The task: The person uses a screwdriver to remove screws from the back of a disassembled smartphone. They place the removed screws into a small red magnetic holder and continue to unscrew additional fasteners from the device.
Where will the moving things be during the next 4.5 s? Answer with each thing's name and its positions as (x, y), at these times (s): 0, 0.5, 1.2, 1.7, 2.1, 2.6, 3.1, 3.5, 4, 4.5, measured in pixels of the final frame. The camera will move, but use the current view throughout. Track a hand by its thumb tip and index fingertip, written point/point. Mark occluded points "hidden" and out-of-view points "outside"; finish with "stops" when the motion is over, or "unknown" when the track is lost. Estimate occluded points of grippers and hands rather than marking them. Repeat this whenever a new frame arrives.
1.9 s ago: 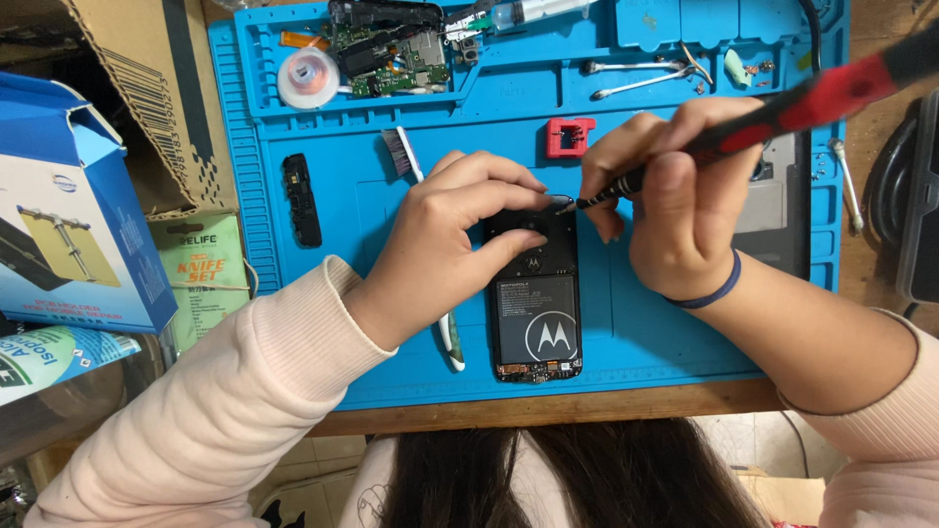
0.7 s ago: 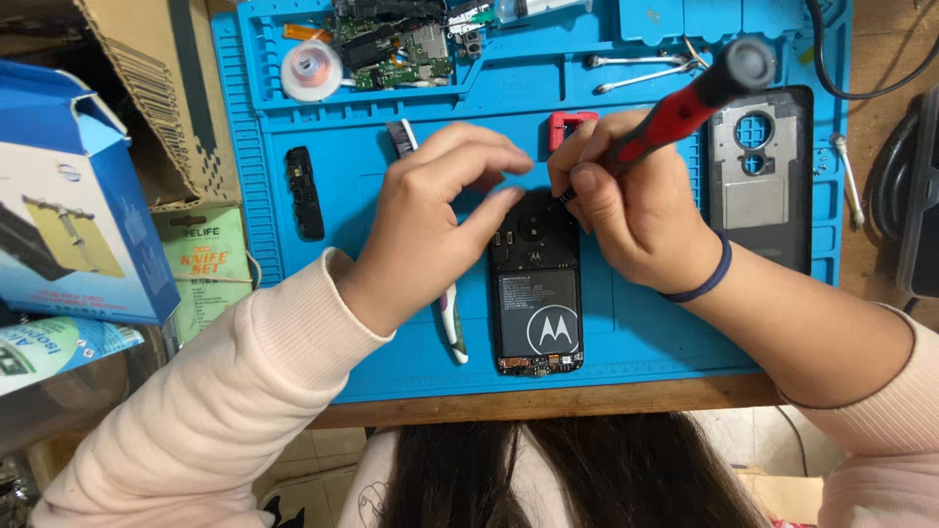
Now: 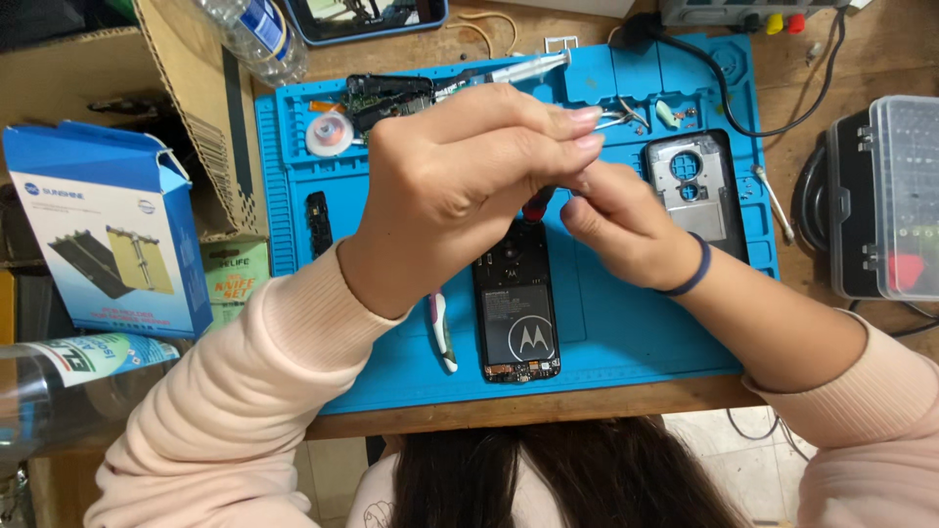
red and black screwdriver: (538, 202) hidden hidden hidden (543, 211) (548, 229) hidden hidden hidden hidden
left hand: (566, 157)/(592, 148) (586, 189)/(614, 193) (597, 176)/(602, 174) (591, 176)/(605, 187) (571, 165)/(589, 174) (588, 196)/(618, 198) (588, 197)/(621, 201) (589, 203)/(625, 213) (577, 205)/(607, 220) (596, 219)/(628, 217)
right hand: (570, 213)/(529, 185) (568, 213)/(565, 217) (544, 214)/(563, 131) (557, 210)/(566, 214) (562, 214)/(565, 189) (582, 205)/(582, 92) (588, 193)/(581, 96) (587, 196)/(585, 74) (584, 192)/(615, 134) (555, 235)/(593, 171)

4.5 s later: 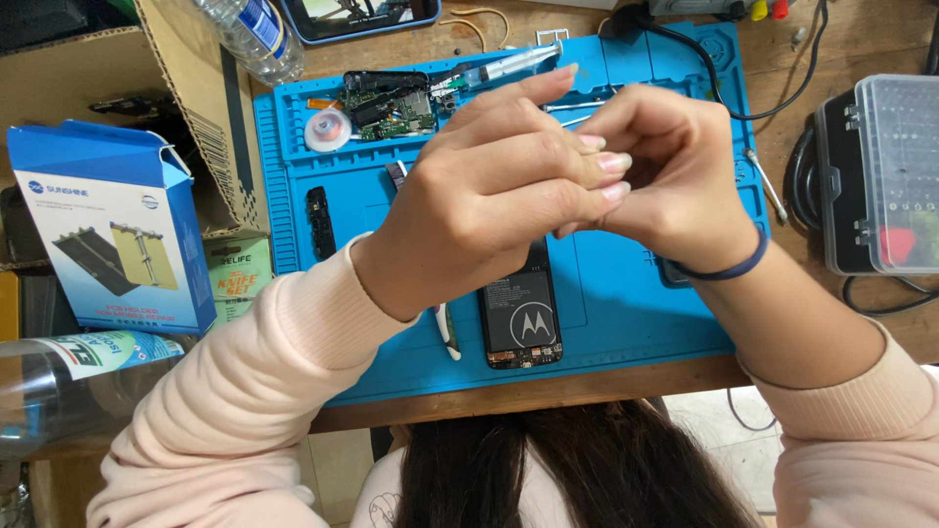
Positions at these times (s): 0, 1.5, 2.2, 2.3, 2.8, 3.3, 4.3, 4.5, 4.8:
small red magnetic holder: hidden hidden hidden hidden (534, 162) (552, 155) (563, 139) stops
left hand: (590, 194)/(620, 193) (590, 217)/(633, 221) (598, 218)/(640, 230) (597, 219)/(656, 221) (526, 181)/(518, 144) (539, 166)/(532, 143) (537, 143)/(539, 128) stops
right hand: (551, 220)/(586, 157) (557, 178)/(598, 197) (556, 238)/(576, 219) (558, 242)/(529, 215) (569, 216)/(601, 157) (554, 180)/(552, 136) (554, 148)/(573, 118) stops

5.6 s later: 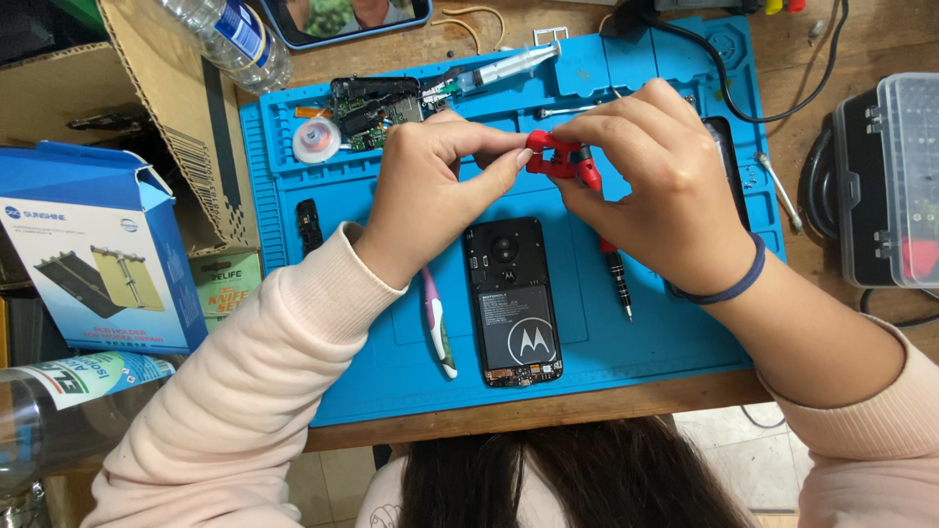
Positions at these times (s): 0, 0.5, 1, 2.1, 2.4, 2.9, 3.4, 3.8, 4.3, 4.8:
red and black screwdriver: (605, 239) (605, 239) (605, 239) (651, 137) (677, 185) (658, 196) (657, 201) (657, 202) (647, 203) (632, 204)
small red magnetic holder: (552, 154) (548, 159) (532, 169) (524, 174) stops
left hand: (525, 154)/(534, 138) (518, 158)/(522, 165) (496, 131)/(498, 137) (463, 227)/(467, 236) (468, 237)/(468, 246) (474, 244)/(474, 250) (475, 244)/(471, 251) (475, 244)/(471, 251) (468, 238)/(468, 247) (463, 232)/(462, 239)
right hand: (546, 161)/(558, 133) (537, 173)/(550, 139) (531, 192)/(531, 153) (691, 101)/(719, 70) (766, 178)/(752, 147) (730, 194)/(726, 166) (733, 201)/(727, 173) (721, 202)/(723, 176) (704, 223)/(715, 177) (657, 220)/(682, 183)

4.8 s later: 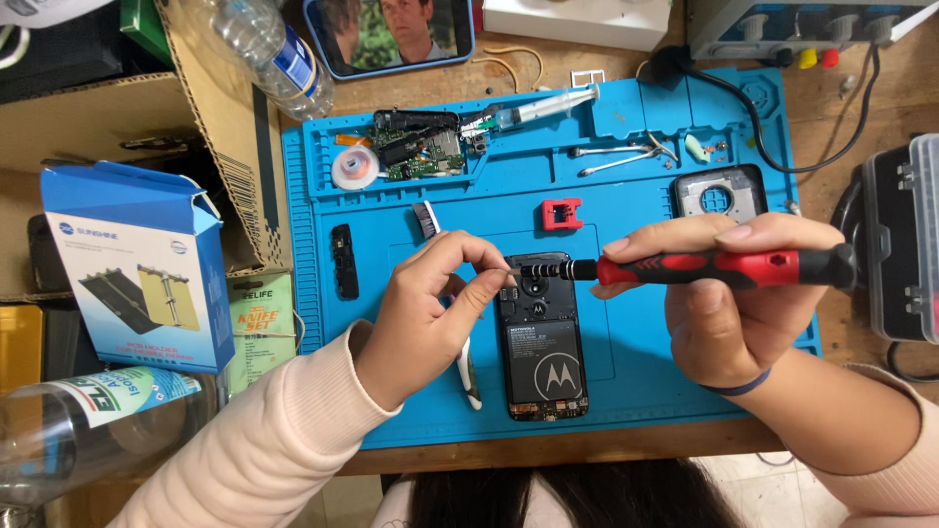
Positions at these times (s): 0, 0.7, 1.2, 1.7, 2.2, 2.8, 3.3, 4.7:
red and black screwdriver: (690, 268) (687, 269) (670, 276) (687, 261) (602, 249) (576, 245) (578, 248) (529, 285)
tiny screw: (512, 271) (512, 272) (486, 282) hidden hidden hidden hidden hidden
left hand: (504, 273)/(502, 279) (505, 279)/(507, 278) (520, 294)/(509, 285) (471, 250)/(473, 220) (494, 291)/(495, 268) (492, 236)/(500, 208) (550, 272)/(596, 230) (527, 253)/(580, 247)
right hand: (714, 285)/(738, 250) (715, 283)/(736, 251) (702, 292)/(721, 259) (702, 284)/(706, 225) (582, 275)/(586, 214) (553, 269)/(562, 223) (537, 263)/(560, 205) (548, 269)/(530, 167)

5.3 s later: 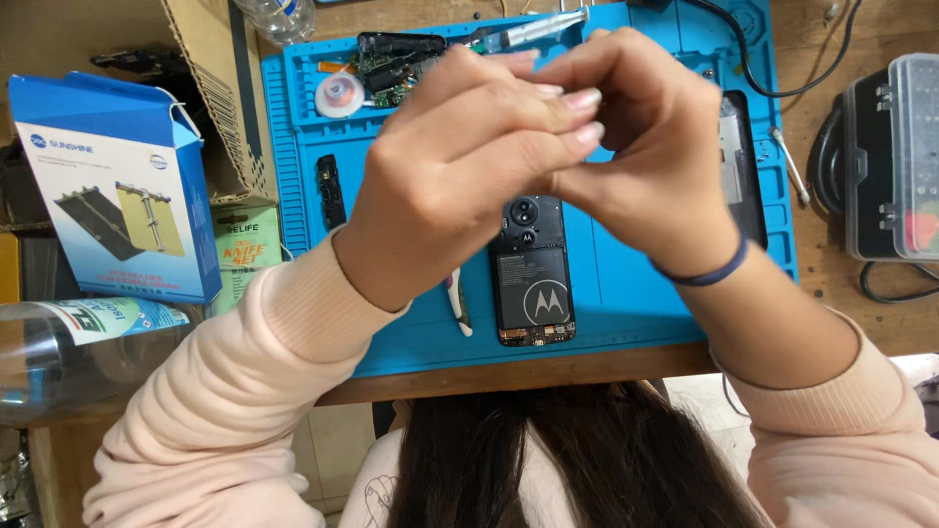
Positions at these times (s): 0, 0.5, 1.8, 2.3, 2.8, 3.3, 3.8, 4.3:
left hand: (561, 146)/(594, 137) (554, 143)/(580, 127) (541, 141)/(571, 125) (540, 136)/(574, 127) (550, 150)/(581, 137) (555, 152)/(581, 141) (541, 135)/(574, 133) (544, 143)/(571, 137)
right hand: (504, 146)/(543, 90) (524, 168)/(531, 103) (540, 198)/(496, 75) (532, 147)/(521, 104) (516, 156)/(534, 102) (530, 183)/(501, 82) (537, 150)/(499, 75) (536, 135)/(512, 89)

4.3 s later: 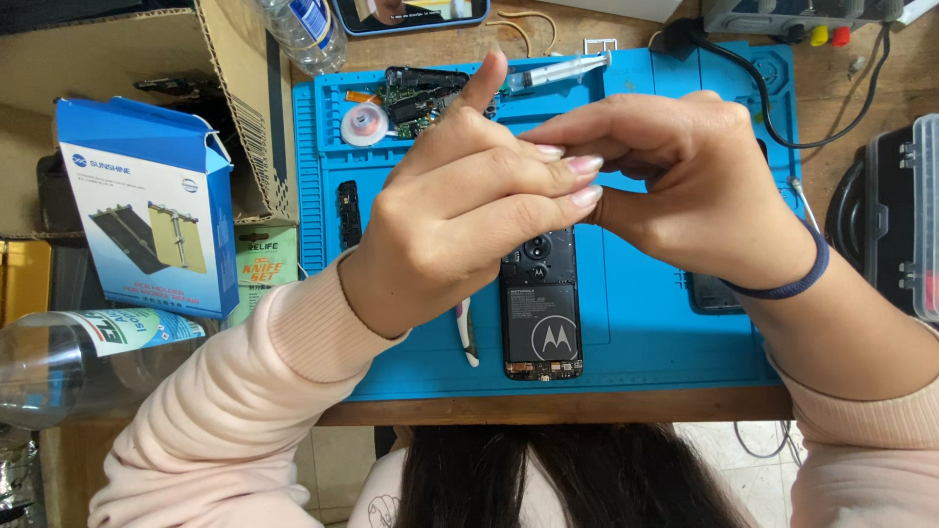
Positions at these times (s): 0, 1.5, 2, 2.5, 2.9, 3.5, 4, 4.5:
red and black screwdriver: hidden (587, 217) (399, 374) (458, 322) (588, 157) (584, 161) stops
small red magnetic holder: hidden hidden (582, 196) (582, 196) (567, 181) stops
left hand: (560, 202)/(586, 196) (341, 38)/(361, 103) unknown
right hand: (553, 183)/(532, 141) (537, 250)/(570, 240) (403, 371)/(383, 379) (478, 319)/(421, 319) (578, 194)/(573, 140) stops

